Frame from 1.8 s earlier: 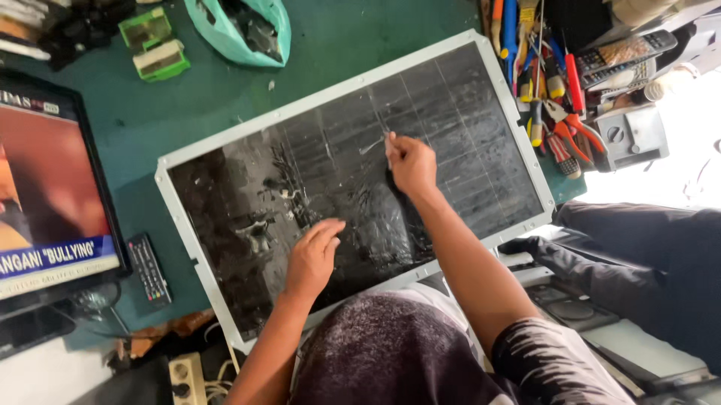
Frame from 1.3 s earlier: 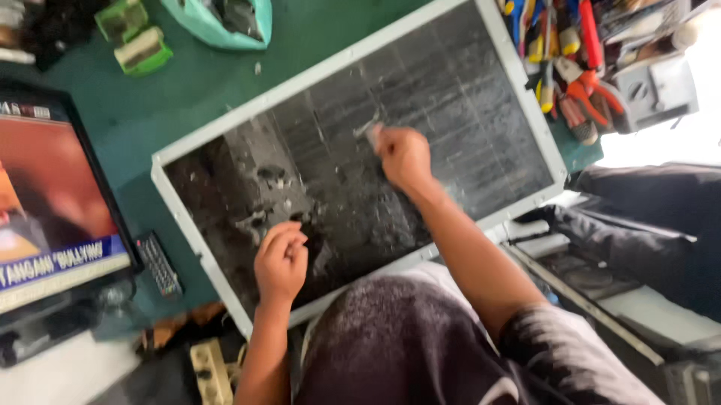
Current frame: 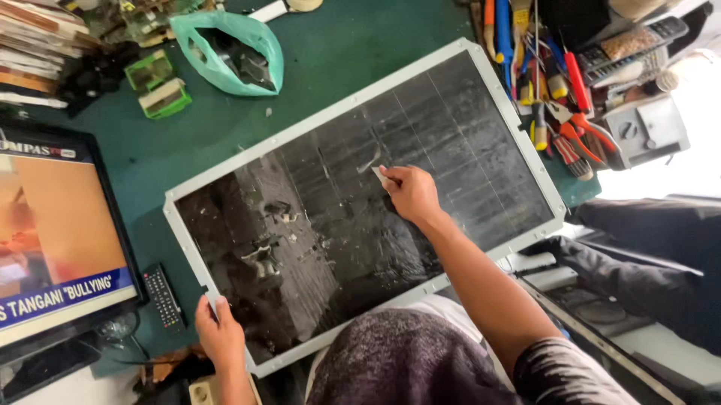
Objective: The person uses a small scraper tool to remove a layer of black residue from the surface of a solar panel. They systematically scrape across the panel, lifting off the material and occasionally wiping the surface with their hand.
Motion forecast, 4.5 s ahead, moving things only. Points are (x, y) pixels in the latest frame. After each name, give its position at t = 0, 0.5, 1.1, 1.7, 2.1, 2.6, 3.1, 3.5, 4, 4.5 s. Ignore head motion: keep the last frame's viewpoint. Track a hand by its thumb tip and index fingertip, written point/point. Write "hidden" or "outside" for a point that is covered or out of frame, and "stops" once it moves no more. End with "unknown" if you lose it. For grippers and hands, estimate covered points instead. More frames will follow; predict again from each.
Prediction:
small scraper blade: (382, 177) (386, 167) (387, 148) (379, 169) (367, 183) (362, 190) (364, 192) (370, 179) stops
right hand: (387, 180)/(383, 171) (392, 170)/(390, 159) (390, 150)/(388, 139) (382, 170)/(381, 166) (373, 186)/(371, 180) (367, 195)/(365, 188) (366, 196)/(366, 186) (375, 183)/(372, 175) stops

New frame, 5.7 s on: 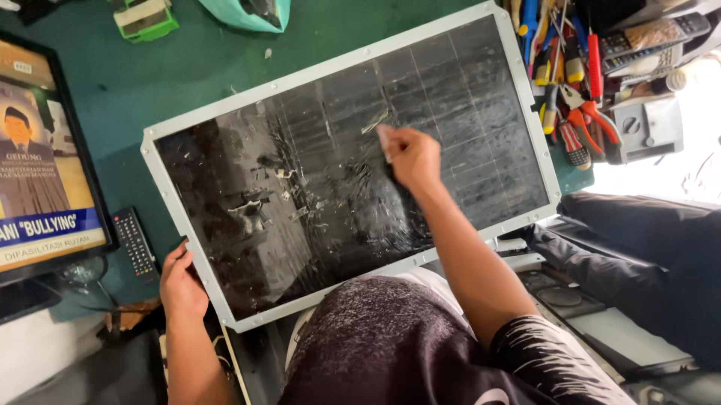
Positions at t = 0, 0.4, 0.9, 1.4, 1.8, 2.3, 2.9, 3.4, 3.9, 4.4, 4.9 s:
small scraper blade: (385, 142) (371, 149) (375, 144) (374, 145) (371, 147) (367, 151) (389, 134) (372, 143) (425, 204) (458, 209) (471, 212)
left hand: (189, 256)/(188, 249) (189, 254)/(188, 249) (189, 255)/(188, 249) (190, 255)/(188, 248) (191, 254)/(188, 248) (189, 254)/(187, 247) (191, 256)/(189, 249) (192, 254)/(189, 249) (289, 210)/(284, 209) (384, 115)/(370, 109) (396, 105)/(383, 98)
right hand: (392, 143)/(391, 137) (377, 151)/(377, 145) (379, 148)/(378, 141) (379, 146)/(378, 142) (377, 152)/(375, 146) (374, 156)/(373, 148) (391, 134)/(392, 126) (374, 137)/(372, 137) (429, 208)/(432, 195) (461, 214)/(466, 203) (476, 216)/(470, 201)

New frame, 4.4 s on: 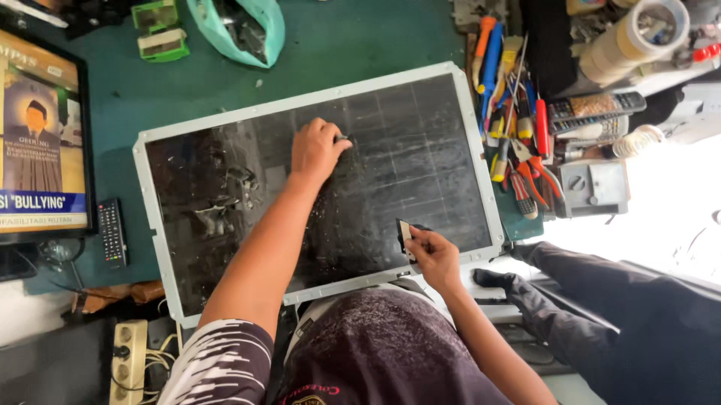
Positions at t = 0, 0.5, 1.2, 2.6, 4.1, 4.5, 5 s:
scrap of black film: (341, 138) hidden hidden (337, 131) (330, 147) (327, 151) (321, 147)
left hand: (348, 145)/(335, 138) (358, 137)/(347, 130) (350, 131)/(345, 135) (337, 131)/(329, 143) (321, 134)/(313, 147) (316, 136)/(308, 149) (312, 138)/(302, 149)

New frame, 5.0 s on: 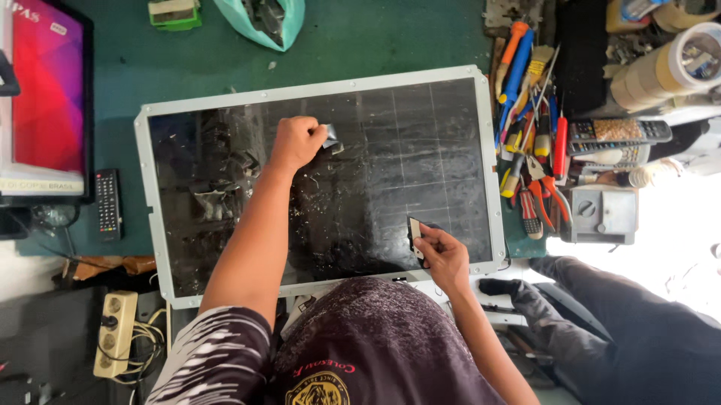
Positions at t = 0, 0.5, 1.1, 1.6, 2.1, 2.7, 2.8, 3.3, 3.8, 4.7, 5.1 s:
small scraper blade: (415, 237) (413, 235) (416, 234) (417, 234) (414, 236) (419, 237) (420, 235) (410, 231) (355, 169) (346, 168) (341, 173)
scrap of black film: (331, 139) (331, 138) (332, 136) (327, 140) (205, 160) (200, 167) (200, 168) (196, 174) stops
left hand: (322, 130)/(311, 141) (370, 147)/(328, 129) (334, 136)/(320, 144) (326, 139)/(315, 152) (203, 164)/(198, 145) (217, 154)/(211, 150) (258, 156)/(254, 141) (292, 202)/(271, 178) (218, 255)/(218, 247) (156, 211)/(161, 209) (155, 212)/(158, 210)
right hand: (416, 243)/(421, 228) (414, 242)/(419, 227) (417, 241)/(421, 227) (417, 240)/(422, 226) (415, 239)/(419, 225) (419, 239)/(425, 225) (420, 239)/(426, 227) (412, 234)/(415, 225) (355, 175)/(360, 158) (348, 175)/(350, 164) (343, 179)/(342, 167)

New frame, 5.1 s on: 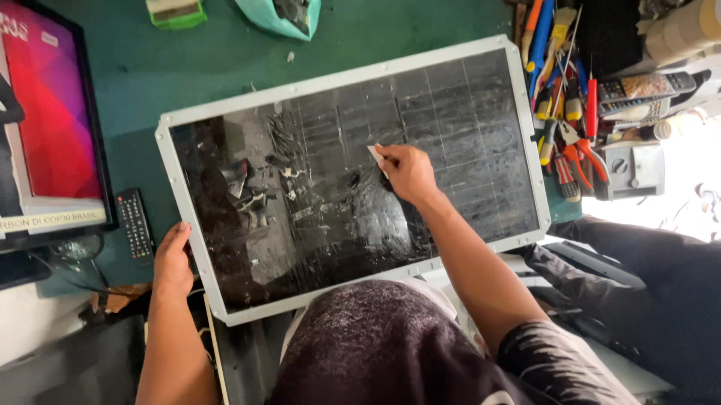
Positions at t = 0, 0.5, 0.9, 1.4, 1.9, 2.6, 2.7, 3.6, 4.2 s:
small scraper blade: (377, 159) (379, 156) (373, 164) (375, 159) (383, 148) (380, 136) (377, 154) (364, 163) (375, 159)
right hand: (380, 165)/(377, 153) (383, 162)/(381, 149) (378, 171)/(373, 156) (381, 166)/(381, 156) (387, 156)/(386, 146) (381, 142)/(382, 134) (385, 158)/(382, 153) (367, 160)/(369, 162) (380, 165)/(380, 159)

